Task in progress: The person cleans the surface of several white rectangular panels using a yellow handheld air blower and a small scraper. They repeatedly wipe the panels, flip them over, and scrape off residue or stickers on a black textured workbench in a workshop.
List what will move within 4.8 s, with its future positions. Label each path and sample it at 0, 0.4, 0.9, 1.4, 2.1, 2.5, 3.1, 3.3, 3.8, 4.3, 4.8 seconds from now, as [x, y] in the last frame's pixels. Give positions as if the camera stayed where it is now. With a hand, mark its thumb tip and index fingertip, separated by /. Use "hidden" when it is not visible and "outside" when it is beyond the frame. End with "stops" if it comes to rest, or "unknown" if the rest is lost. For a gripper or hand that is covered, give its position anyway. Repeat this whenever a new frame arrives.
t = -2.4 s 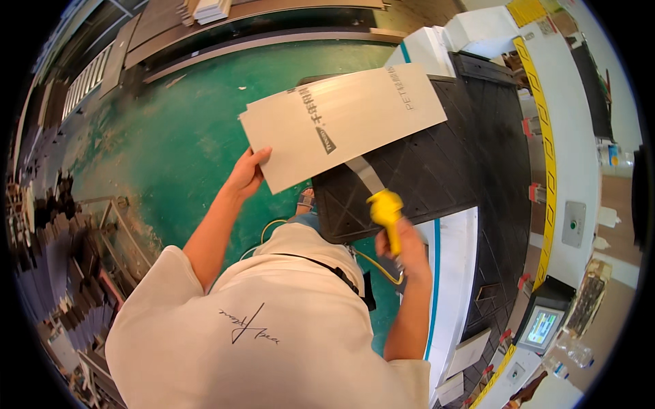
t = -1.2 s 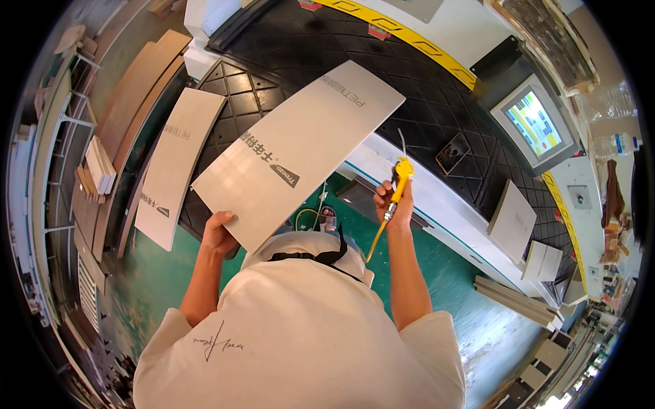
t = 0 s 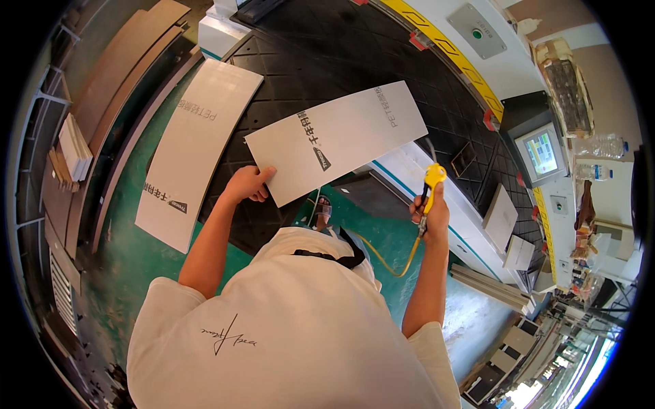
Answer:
yellow air blow gun: [434, 177] [372, 150] [223, 150] [221, 140] [194, 242] [229, 290] [273, 199] [270, 200] [274, 205] [265, 227] [250, 142]
small metal scraper blade: hidden hidden hidden [530, 65] [405, 84] [277, 154] [245, 125] [245, 129] [242, 136] [248, 142] [280, 192]
left hand: [272, 165]/[269, 180] [316, 211]/[314, 206] [239, 146]/[239, 164] [237, 140]/[227, 155] [209, 224]/[216, 231] [233, 277]/[224, 276] [282, 195]/[292, 208] [280, 196]/[287, 204] [284, 202]/[288, 205] [274, 215]/[274, 219] [270, 161]/[258, 170]
right hand: [440, 182]/[421, 191] [349, 174]/[352, 151] [430, 114]/[425, 103] [521, 56]/[525, 51] [412, 82]/[413, 77] [284, 156]/[274, 150] [248, 128]/[244, 127] [249, 128]/[245, 126] [247, 136]/[242, 134] [261, 152]/[254, 153] [288, 197]/[282, 197]

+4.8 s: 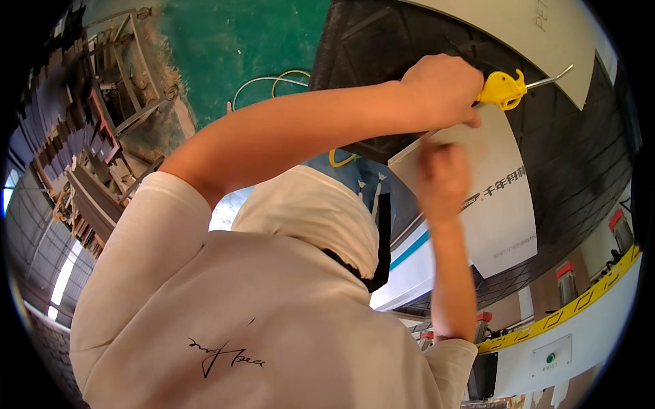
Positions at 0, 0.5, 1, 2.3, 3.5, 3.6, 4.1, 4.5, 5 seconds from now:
white rectangular printed panel: [479, 194] [479, 194] [479, 194] [479, 187] [483, 187] [484, 186] [482, 180] stops
yellow air blow gun: [503, 90] [500, 82] [468, 56] [500, 148] [511, 157] [511, 157] [508, 147] [512, 144] [512, 151]
small metal scraper blade: [426, 140] [458, 145] [487, 151] [535, 245] hidden hidden [464, 276] [549, 236] [549, 235]
left hand: [475, 124]/[454, 96] [481, 121]/[454, 95] [462, 104]/[446, 102] [480, 173]/[487, 146] [492, 172]/[492, 152] [491, 172]/[492, 153] [487, 162]/[491, 144] [492, 162]/[493, 143] [492, 169]/[495, 150]
right hand: [418, 153]/[418, 146] [366, 184]/[362, 172] [480, 159]/[487, 152] [537, 251]/[539, 248] [468, 281]/[471, 276] [472, 280]/[476, 275] [465, 279]/[468, 276] [546, 242]/[546, 240] [544, 238]/[544, 238]

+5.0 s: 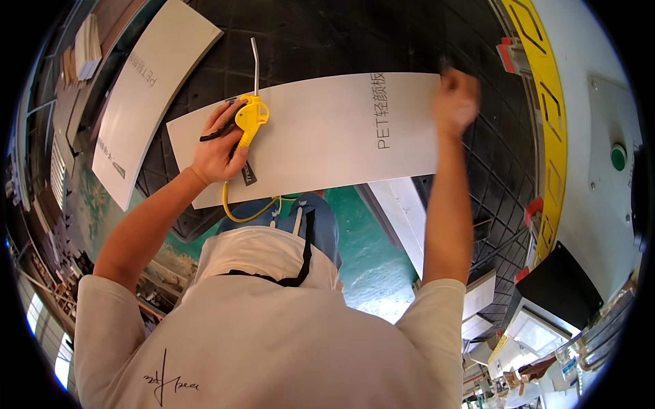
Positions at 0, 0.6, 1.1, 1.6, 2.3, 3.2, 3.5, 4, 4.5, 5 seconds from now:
white rectangular printed panel: [312, 135] [312, 136] [311, 135] [310, 135] [271, 138] [297, 137] [295, 139] [289, 139] [277, 138] [283, 146]
yellow air blow gun: [251, 116] [257, 116] [253, 117] [256, 116] [222, 118] [219, 160] [214, 160] [215, 160] [209, 161] [175, 113]
small metal scraper blade: [444, 64] [457, 72] [434, 66] [445, 70] [401, 63] [443, 84] hidden hidden hidden [302, 210]
left hand: [246, 147]/[246, 132] [247, 149]/[248, 134] [245, 150]/[247, 134] [246, 149]/[249, 132] [227, 154]/[223, 139] [229, 180]/[228, 178] [228, 178]/[225, 180] [231, 178]/[225, 185] [228, 173]/[224, 188] [193, 135]/[189, 126]
right hand: [444, 75]/[445, 74] [462, 72]/[463, 75] [443, 71]/[445, 74] [443, 78]/[446, 75] [402, 69]/[406, 66] [435, 84]/[441, 83] [209, 109]/[211, 104] [219, 109]/[220, 105] [196, 107]/[200, 102] [307, 210]/[316, 203]

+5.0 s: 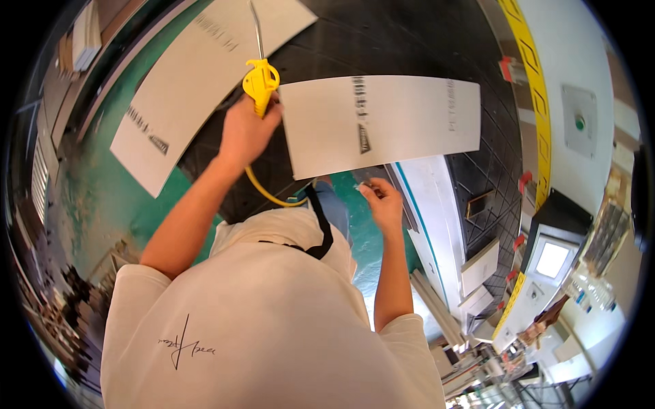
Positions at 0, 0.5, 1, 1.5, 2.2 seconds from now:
white rectangular printed panel: [381, 121] [376, 113] [372, 111] [372, 110] [379, 115]
yellow air blow gun: [260, 82] [273, 61] [268, 59] [263, 60] [273, 57]
small metal scraper blade: [361, 186] [427, 162] [474, 144] [473, 137] [467, 139]
left hand: [281, 105]/[272, 97] [275, 95]/[252, 80] [272, 96]/[247, 81] [268, 96]/[242, 85] [281, 93]/[250, 79]
right hand: [367, 184]/[372, 179] [437, 144]/[437, 141] [474, 150]/[475, 150] [475, 147]/[475, 143] [466, 148]/[467, 145]

